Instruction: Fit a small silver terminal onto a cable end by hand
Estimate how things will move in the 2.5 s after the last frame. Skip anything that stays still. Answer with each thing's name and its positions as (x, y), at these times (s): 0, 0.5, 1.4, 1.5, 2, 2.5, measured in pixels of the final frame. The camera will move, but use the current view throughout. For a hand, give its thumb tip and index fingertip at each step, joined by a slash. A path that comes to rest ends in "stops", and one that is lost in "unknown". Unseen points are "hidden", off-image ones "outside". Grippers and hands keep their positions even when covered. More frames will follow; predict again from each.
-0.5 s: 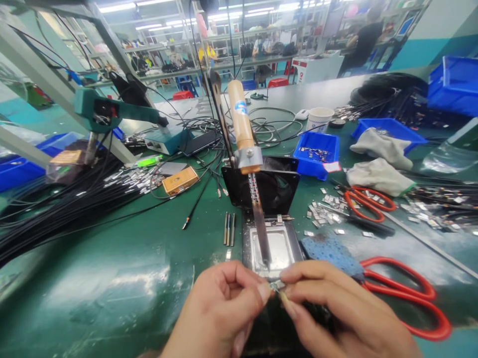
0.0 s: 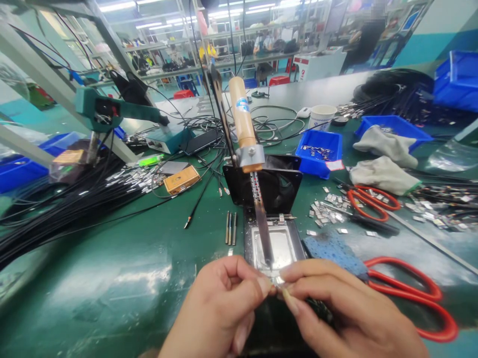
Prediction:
thin cable with stripped end: (273, 289) (272, 285) (272, 281) stops
left hand: (273, 272)/(258, 292) (271, 269)/(256, 290) (271, 260)/(256, 280) (271, 261)/(255, 283) (270, 254)/(256, 272) (267, 264)/(253, 288)
right hand: (292, 298)/(289, 294) (290, 290)/(284, 290) (293, 289)/(287, 290) (295, 287)/(288, 290) (290, 285)/(284, 290) (296, 287)/(292, 292)

